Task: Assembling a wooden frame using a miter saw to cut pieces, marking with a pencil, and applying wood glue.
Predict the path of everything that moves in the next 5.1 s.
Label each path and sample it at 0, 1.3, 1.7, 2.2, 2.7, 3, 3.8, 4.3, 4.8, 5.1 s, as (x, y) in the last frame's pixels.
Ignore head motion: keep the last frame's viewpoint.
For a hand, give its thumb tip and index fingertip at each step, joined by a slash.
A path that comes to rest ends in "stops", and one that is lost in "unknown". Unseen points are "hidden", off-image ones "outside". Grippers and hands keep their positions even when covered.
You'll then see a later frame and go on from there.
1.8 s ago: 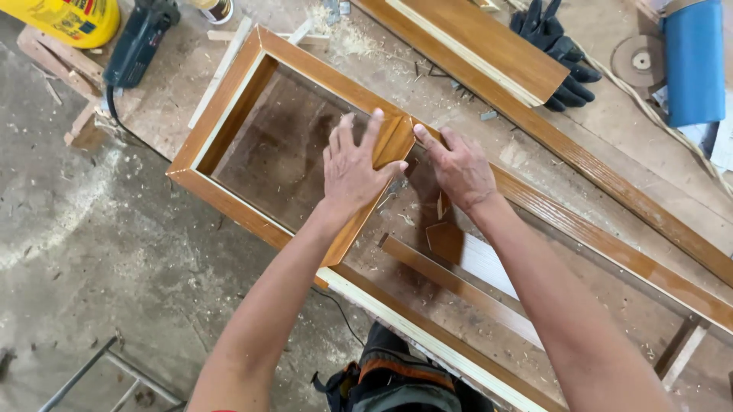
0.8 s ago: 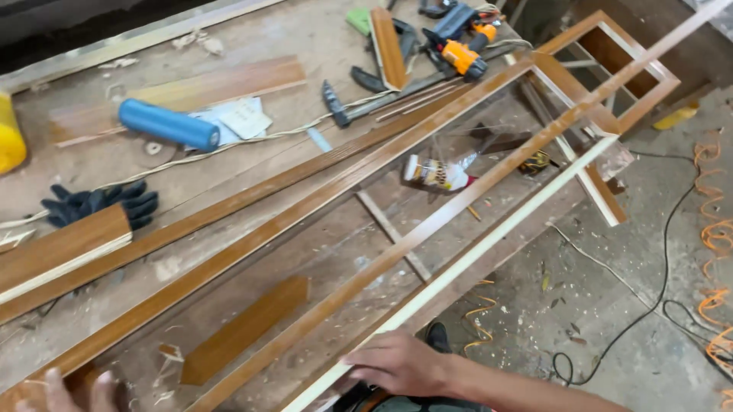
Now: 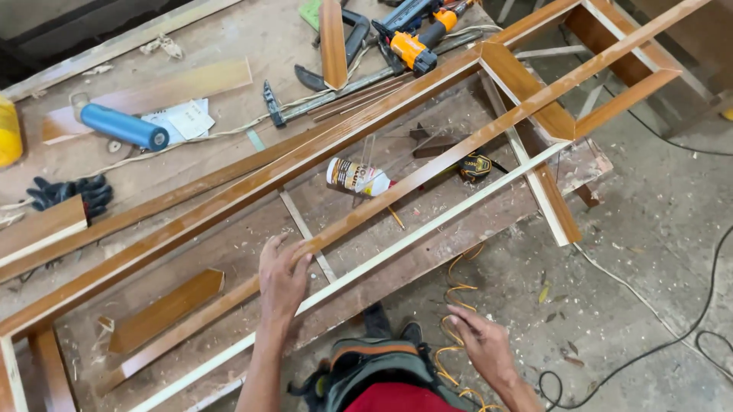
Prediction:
white wood glue bottle with red nozzle: (359, 177) (359, 177) (359, 177) (363, 177) (351, 165) (429, 122) (543, 121) (543, 109) (494, 90) (474, 92)
long mitered wooden trim rail: (269, 179) (287, 181) (289, 189) stops
clear plastic set square: hidden (372, 164) (372, 164) (411, 145) (421, 117) stops
left hand: (310, 257)/(303, 241) (303, 154)/(302, 136) (320, 159)/(313, 153) (354, 170)/(366, 153) (364, 165)/(342, 135) (424, 101)/(417, 83) (486, 31)/(482, 29) (486, 33)/(481, 32) (475, 38)/(472, 38) (431, 48)/(424, 41)
right hand: (453, 318)/(452, 304) (460, 139)/(456, 129) (410, 150)/(384, 135) (433, 131)/(409, 124) (365, 145)/(347, 118) (440, 122)/(437, 79) (552, 104)/(537, 118) (549, 93)/(532, 109) (510, 69)/(487, 92) (476, 81)/(469, 90)

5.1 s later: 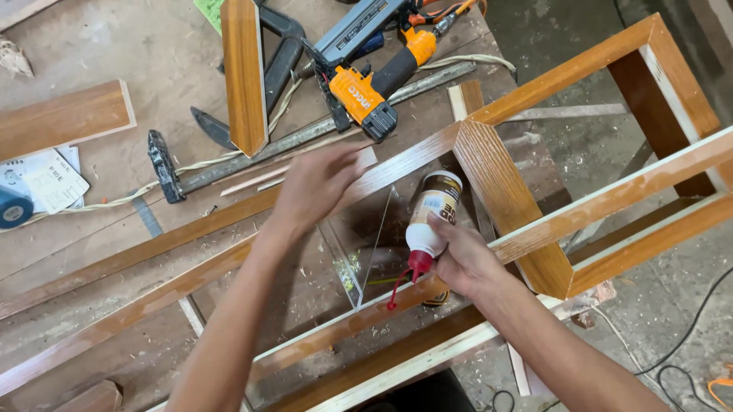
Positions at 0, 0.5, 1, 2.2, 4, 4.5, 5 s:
white wood glue bottle with red nozzle: (432, 217) (397, 219) stops
long mitered wooden trim rail: (212, 269) (246, 264) (237, 269) (247, 258) (159, 335) (178, 387) outside
left hand: (364, 173)/(357, 147) (230, 286)/(207, 249) (171, 303)/(163, 273) (169, 303)/(163, 274) outside/(155, 407) outside outside
right hand: (432, 215)/(425, 214) (444, 172)/(454, 136) (439, 157)/(436, 126) (439, 160)/(451, 123) unknown

